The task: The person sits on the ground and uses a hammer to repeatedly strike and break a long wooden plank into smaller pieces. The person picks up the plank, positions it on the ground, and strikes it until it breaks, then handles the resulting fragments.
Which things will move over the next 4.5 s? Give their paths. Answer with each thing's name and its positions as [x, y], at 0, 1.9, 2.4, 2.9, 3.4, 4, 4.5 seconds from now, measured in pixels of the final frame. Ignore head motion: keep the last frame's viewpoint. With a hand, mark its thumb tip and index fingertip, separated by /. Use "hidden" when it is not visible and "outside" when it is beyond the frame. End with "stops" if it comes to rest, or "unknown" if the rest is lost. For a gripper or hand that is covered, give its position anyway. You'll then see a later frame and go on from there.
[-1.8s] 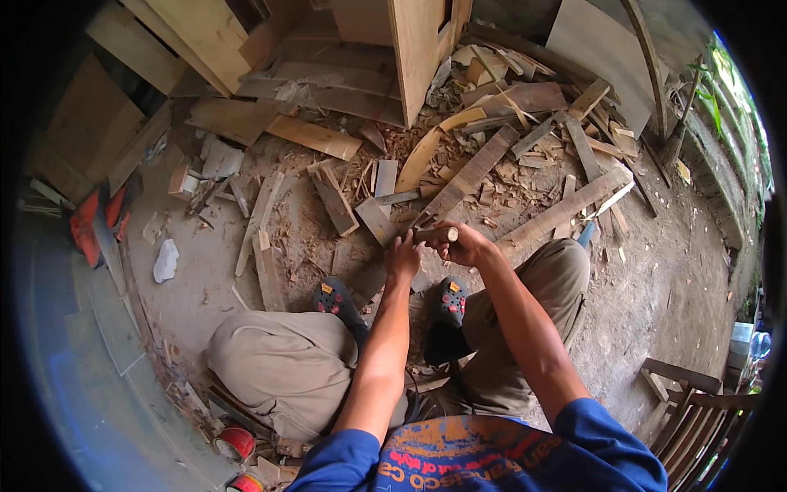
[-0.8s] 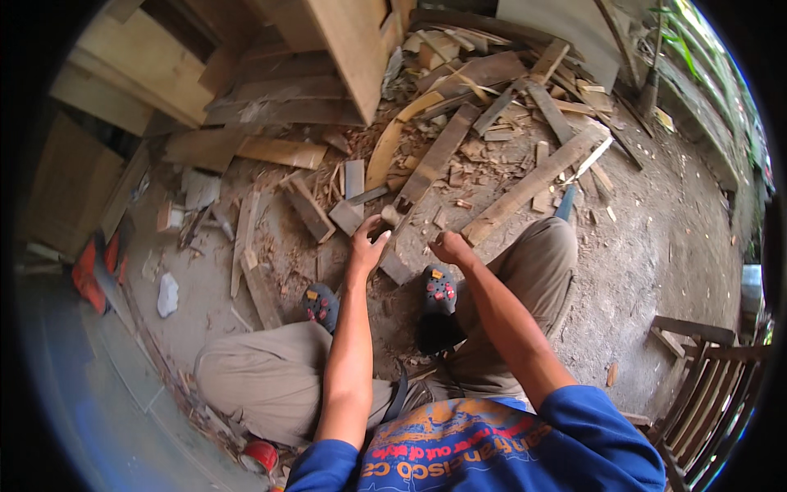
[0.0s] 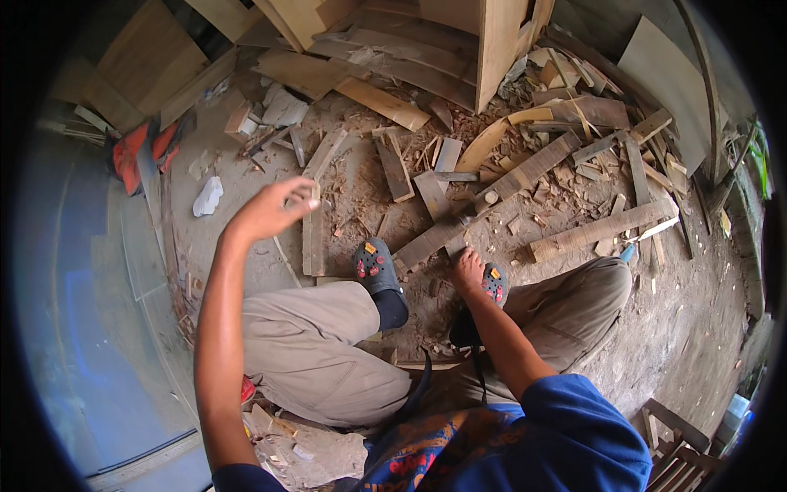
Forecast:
claw hammer with wooden handle: [477, 207] [437, 163] [430, 151] [454, 173] [481, 152] [468, 175] [475, 183]
short flat grey-brown board: [443, 219] [440, 221] [461, 228] [506, 276] [470, 244] [489, 218] [483, 213]
left hand: [316, 207]/[311, 192] [471, 137]/[465, 133] [450, 128]/[446, 119] [471, 158]/[465, 145] [493, 150]/[484, 140] [490, 157]/[479, 157] [472, 145]/[491, 170]
right hand: [450, 264]/[469, 245] [443, 251]/[450, 245] [447, 260]/[461, 246] [508, 324]/[523, 307] [489, 291]/[503, 268] [492, 246]/[506, 222] [503, 195]/[523, 187]

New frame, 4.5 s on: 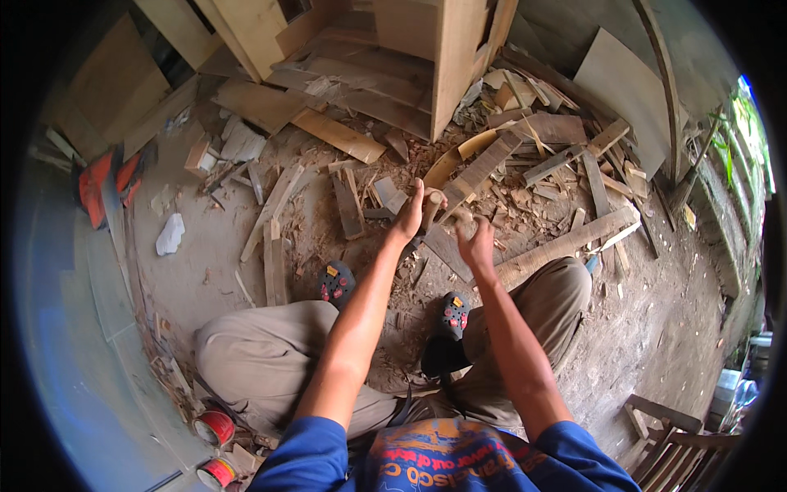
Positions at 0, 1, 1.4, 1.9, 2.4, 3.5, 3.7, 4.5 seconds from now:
claw hammer with wooden handle: [429, 214] [414, 201] [435, 193] [419, 215] [417, 204] [412, 196] [407, 200] [399, 211]
short flat grey-brown board: [448, 251] [448, 251] [448, 251] [448, 251] [430, 242] [414, 202] stops
left hand: [423, 182]/[443, 203] [393, 208]/[416, 213] [423, 196]/[443, 211] [411, 198]/[422, 216] [403, 180]/[421, 211] [386, 184]/[416, 186] [391, 183]/[416, 184] [393, 224]/[409, 233]
right hand: [458, 226]/[477, 215] [424, 153]/[406, 187] [435, 148]/[419, 185] [457, 202]/[459, 203] [431, 260]/[454, 258] [417, 170]/[414, 178] [397, 177]/[409, 208] [417, 166]/[391, 203]

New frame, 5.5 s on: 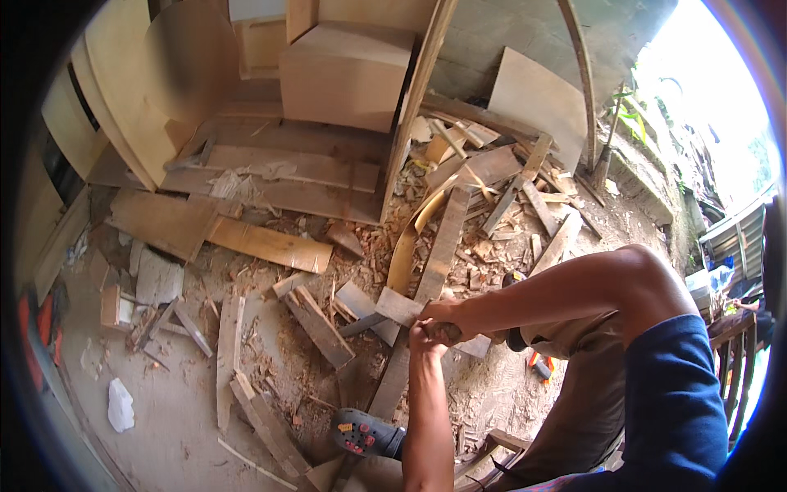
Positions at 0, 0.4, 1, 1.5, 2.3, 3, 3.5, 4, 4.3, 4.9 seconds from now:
claw hammer with wooden handle: [443, 327] [454, 339] [442, 336] [409, 314] [428, 323] [409, 335] [406, 338] [407, 342] [422, 334] [433, 302]
short flat grey-brown board: [432, 323] [432, 323] [432, 323] [432, 323] [432, 323] [432, 323] [432, 323] [432, 323] [432, 323] [435, 340]
left hand: [423, 314]/[441, 306] [432, 316]/[433, 329] [400, 323]/[408, 338] [392, 294]/[396, 296] [411, 305]/[428, 324] [398, 316]/[414, 324] [385, 321]/[409, 330] [388, 324]/[407, 328] [396, 323]/[421, 331] [452, 265]/[437, 291]
right hand: [419, 314]/[429, 327] [438, 333]/[442, 336] [423, 337]/[423, 339] [416, 291]/[411, 306] [477, 234]/[446, 268] [430, 274]/[410, 246] [448, 272]/[409, 238] [471, 238]/[432, 201] [467, 232]/[456, 235] [429, 361]/[437, 335]

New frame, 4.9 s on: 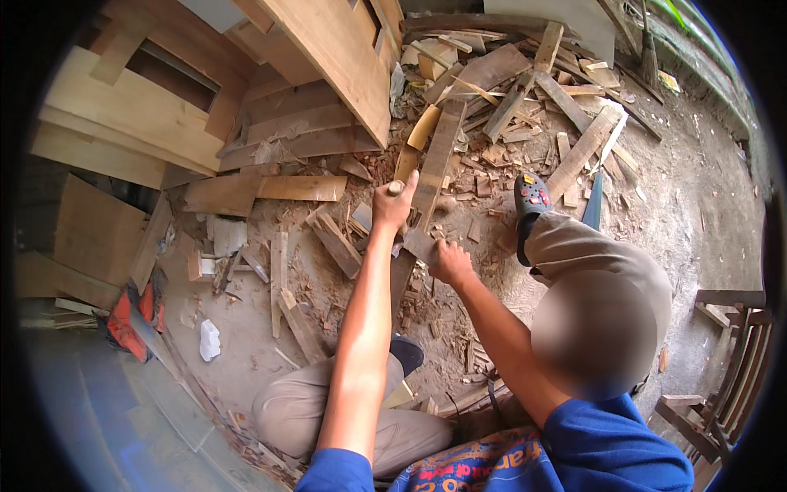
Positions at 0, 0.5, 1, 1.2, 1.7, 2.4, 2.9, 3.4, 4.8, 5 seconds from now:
claw hammer with wooden handle: [398, 212] [396, 209] [394, 226] [394, 233] [401, 242] [395, 243] [386, 240] [380, 242] [405, 232] [400, 233]
short flat grey-brown board: [425, 248] [434, 256] [427, 245] [428, 241] [417, 238] [417, 238] [417, 238] [417, 238] [417, 238] [437, 224]
left hand: [412, 175]/[403, 201] [408, 152]/[399, 168] [395, 191]/[384, 210] [399, 213]/[391, 228] [407, 225]/[404, 220] [393, 233]/[389, 227] [380, 286]/[362, 276] [409, 286]/[379, 269] [411, 225]/[406, 215] [394, 224]/[387, 217]
right hand: [433, 271]/[443, 246] [441, 271]/[445, 247] [433, 259]/[441, 234] [444, 248]/[450, 226] [465, 230]/[476, 218] [424, 233]/[449, 227] [391, 226]/[384, 230] [379, 230]/[384, 234] [413, 215]/[407, 226] [459, 223]/[473, 221]

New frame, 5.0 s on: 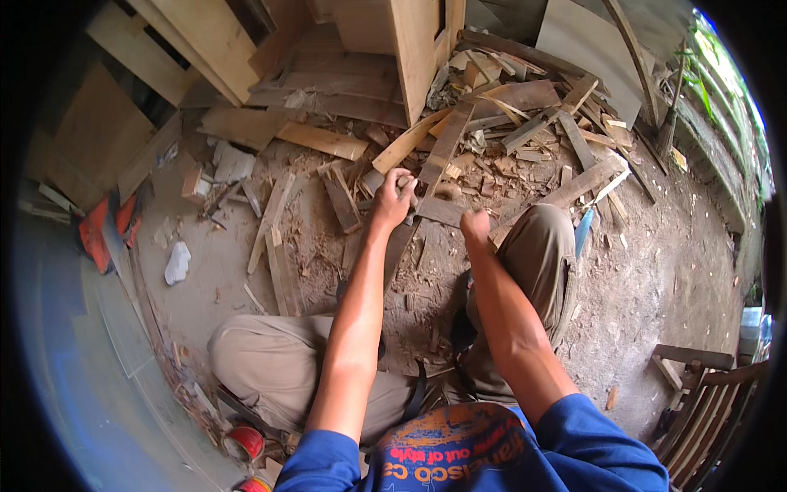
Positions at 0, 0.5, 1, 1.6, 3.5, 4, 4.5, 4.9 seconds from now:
claw hammer with wooden handle: [408, 194] [402, 197] [401, 185] [399, 197] [390, 209] [400, 203] [396, 209] [396, 208]
short flat grey-brown board: [433, 208] [420, 214] [415, 217] [422, 216] [430, 215] stops
left hand: [406, 183]/[400, 178] [408, 185]/[405, 190] [408, 167]/[400, 179] [403, 187]/[401, 194] [365, 210]/[377, 215] [379, 207]/[402, 221] [392, 192]/[409, 200] [395, 194]/[411, 202]
right hand: [454, 210]/[466, 214] [453, 220]/[469, 229] [452, 226]/[464, 234] [454, 226]/[476, 232] [391, 177]/[388, 190] [390, 185]/[396, 197] [386, 184]/[388, 198] [387, 186]/[395, 198]

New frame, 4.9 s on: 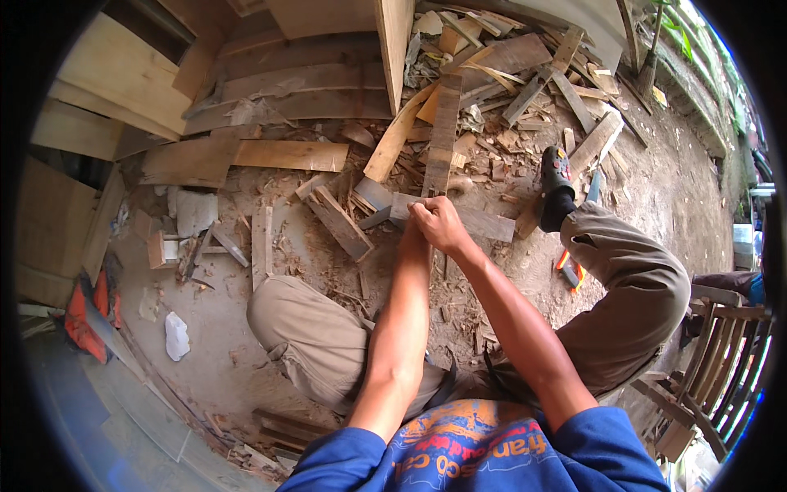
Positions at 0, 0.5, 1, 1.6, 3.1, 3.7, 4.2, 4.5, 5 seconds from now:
claw hammer with wooden handle: [420, 223] [421, 222] [422, 222] [428, 223] [425, 179] [427, 168] [427, 165] [433, 168] [441, 179]
short flat grey-brown board: [457, 218] [457, 218] [457, 218] [457, 218] [443, 228] [440, 225] [441, 216] stops
left hand: [409, 201]/[429, 205] [408, 204]/[426, 209] [407, 204]/[425, 211] [415, 204]/[429, 214] [444, 135]/[428, 143] [450, 124]/[436, 131] [448, 115]/[437, 126] [456, 119]/[445, 125] [458, 109]/[451, 136]
right hand: [415, 207]/[424, 218] [413, 210]/[418, 221] [402, 217]/[411, 229] [405, 213]/[411, 225] [470, 253]/[486, 245] [488, 241]/[495, 230] [482, 231]/[493, 220] stops

